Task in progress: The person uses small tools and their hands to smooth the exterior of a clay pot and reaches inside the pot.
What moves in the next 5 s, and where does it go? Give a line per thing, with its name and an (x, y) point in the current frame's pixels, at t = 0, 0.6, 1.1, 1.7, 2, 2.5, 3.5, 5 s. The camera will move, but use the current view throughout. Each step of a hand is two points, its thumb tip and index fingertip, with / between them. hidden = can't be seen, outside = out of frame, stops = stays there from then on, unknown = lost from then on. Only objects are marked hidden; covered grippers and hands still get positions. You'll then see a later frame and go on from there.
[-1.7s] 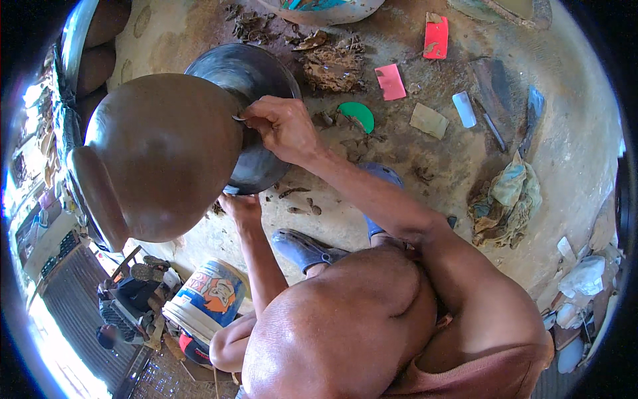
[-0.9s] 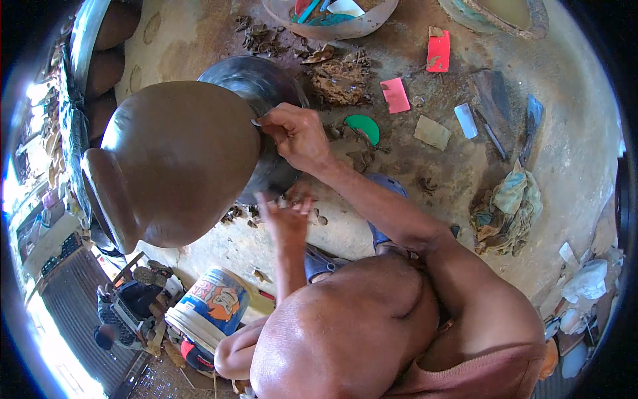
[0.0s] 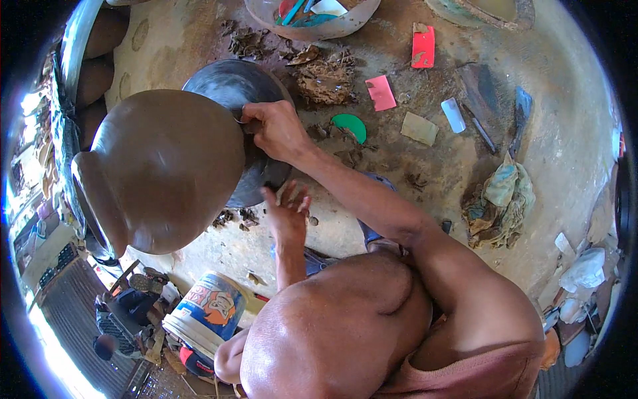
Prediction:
pale blue curved scraper: (240, 123) (239, 118) (234, 126) (235, 122) (236, 117) (239, 124) (239, 129) (212, 101)
left hand: (249, 193)/(265, 184) (220, 197)/(237, 184) (212, 200)/(226, 187) (211, 201)/(223, 189) (228, 196)/(247, 184) (232, 191)/(242, 178) (229, 190)/(245, 180) (208, 186)/(211, 176)
right hand: (262, 131)/(248, 118) (260, 127)/(247, 115) (253, 132)/(242, 123) (255, 129)/(245, 121) (251, 125)/(241, 116) (256, 130)/(246, 123) (256, 134)/(247, 130) (230, 100)/(220, 96)

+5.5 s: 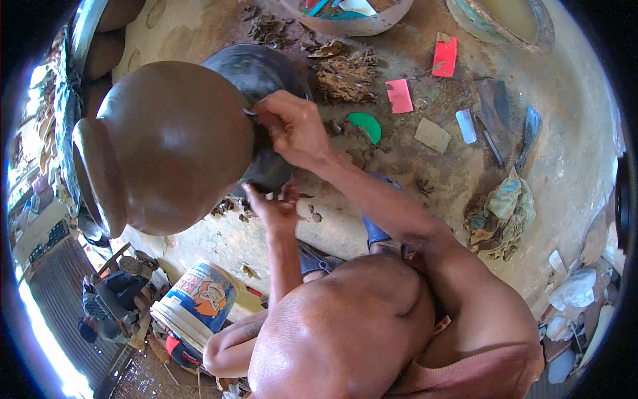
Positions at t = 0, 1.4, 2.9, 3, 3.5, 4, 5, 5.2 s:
brown clay pot: (165, 148) (173, 146) (150, 161) (153, 158) (136, 174) (132, 173) (153, 154) (163, 152)
black pottery wheel: (255, 112) (268, 133) (241, 166) (258, 157) (244, 172) (227, 187) (250, 144) (254, 126)
pale blue curved scraper: (249, 112) (159, 62) (107, 104) (121, 100) (123, 137) (139, 215) (335, 46) (393, 57)
left hand: (246, 183)/(266, 174) (232, 170)/(235, 163) (242, 174)/(242, 173) (259, 174)/(268, 166) (253, 176)/(267, 166) (239, 176)/(243, 164) (246, 180)/(250, 179) (245, 180)/(247, 177)
right hand: (273, 115)/(263, 110) (195, 47)/(183, 43) (144, 64)/(128, 70) (158, 59)/(141, 67) (177, 85)/(149, 99) (212, 184)/(174, 181) (358, 52)/(355, 46) (418, 56)/(417, 50)

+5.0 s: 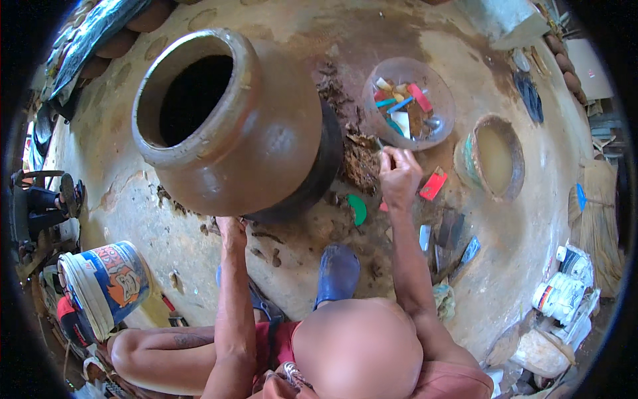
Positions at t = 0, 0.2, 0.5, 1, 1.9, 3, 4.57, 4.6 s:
brown clay pot: (231, 125) (227, 129) (223, 126) (223, 126) (223, 126) (223, 126) (248, 120) (257, 119)
black pottery wheel: (307, 180) (311, 168) (313, 164) (313, 164) (313, 164) hidden (230, 178) (236, 177)
pale blue curved scraper: (380, 145) (407, 173) (417, 217) (405, 209) stops
green curved scraper: (358, 208) (358, 208) (358, 208) (358, 208) (348, 211) (426, 89) hidden hidden
left hand: (226, 199)/(225, 199) (222, 198)/(221, 196) (183, 211)/(182, 200) (189, 240)/(184, 224) (223, 222)/(224, 214) (214, 223)/(218, 216) (221, 165)/(229, 165) (218, 159)/(229, 162)
right hand: (386, 156)/(386, 150) (420, 178)/(421, 174) (425, 219)/(425, 212) (413, 212)/(411, 203) (361, 220)/(358, 206) (433, 102)/(430, 96) (250, 68)/(256, 58) (248, 68)/(254, 59)

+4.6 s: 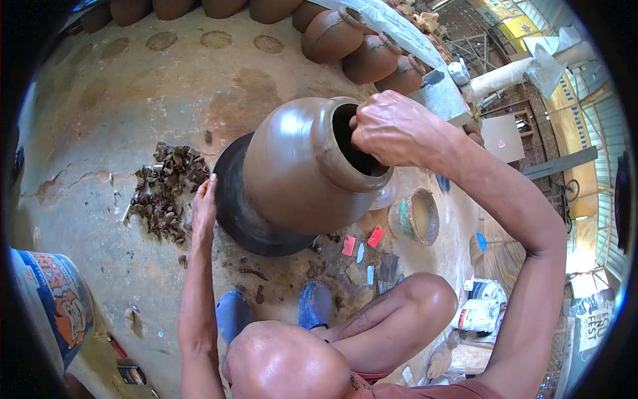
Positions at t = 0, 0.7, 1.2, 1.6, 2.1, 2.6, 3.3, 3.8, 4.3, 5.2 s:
left hand: (217, 187)/(213, 193) (259, 242)/(256, 252) (256, 244)/(247, 244) (251, 237)/(246, 243) (256, 241)/(250, 247) (259, 246)/(258, 253) (213, 210)/(225, 215) (218, 206)/(218, 212) (247, 224)/(240, 227) (249, 230)/(249, 237)
right hand: (375, 142)/(378, 138) (370, 159)/(369, 153) (367, 161)/(366, 156) (364, 158)/(363, 154) (368, 160)/(368, 157) (369, 162)/(369, 160) (364, 162)/(360, 155) (357, 164)/(346, 156) (367, 164)/(356, 157) (356, 162)/(348, 154)

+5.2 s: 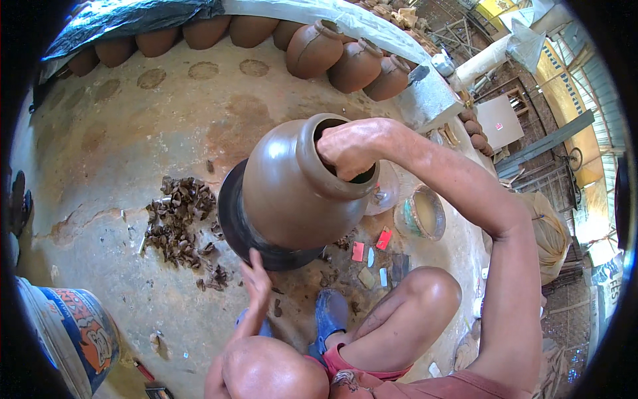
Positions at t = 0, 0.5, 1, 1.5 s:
left hand: (257, 249)/(259, 255) (263, 261)/(262, 267) (272, 259)/(266, 264) (253, 249)/(258, 257)

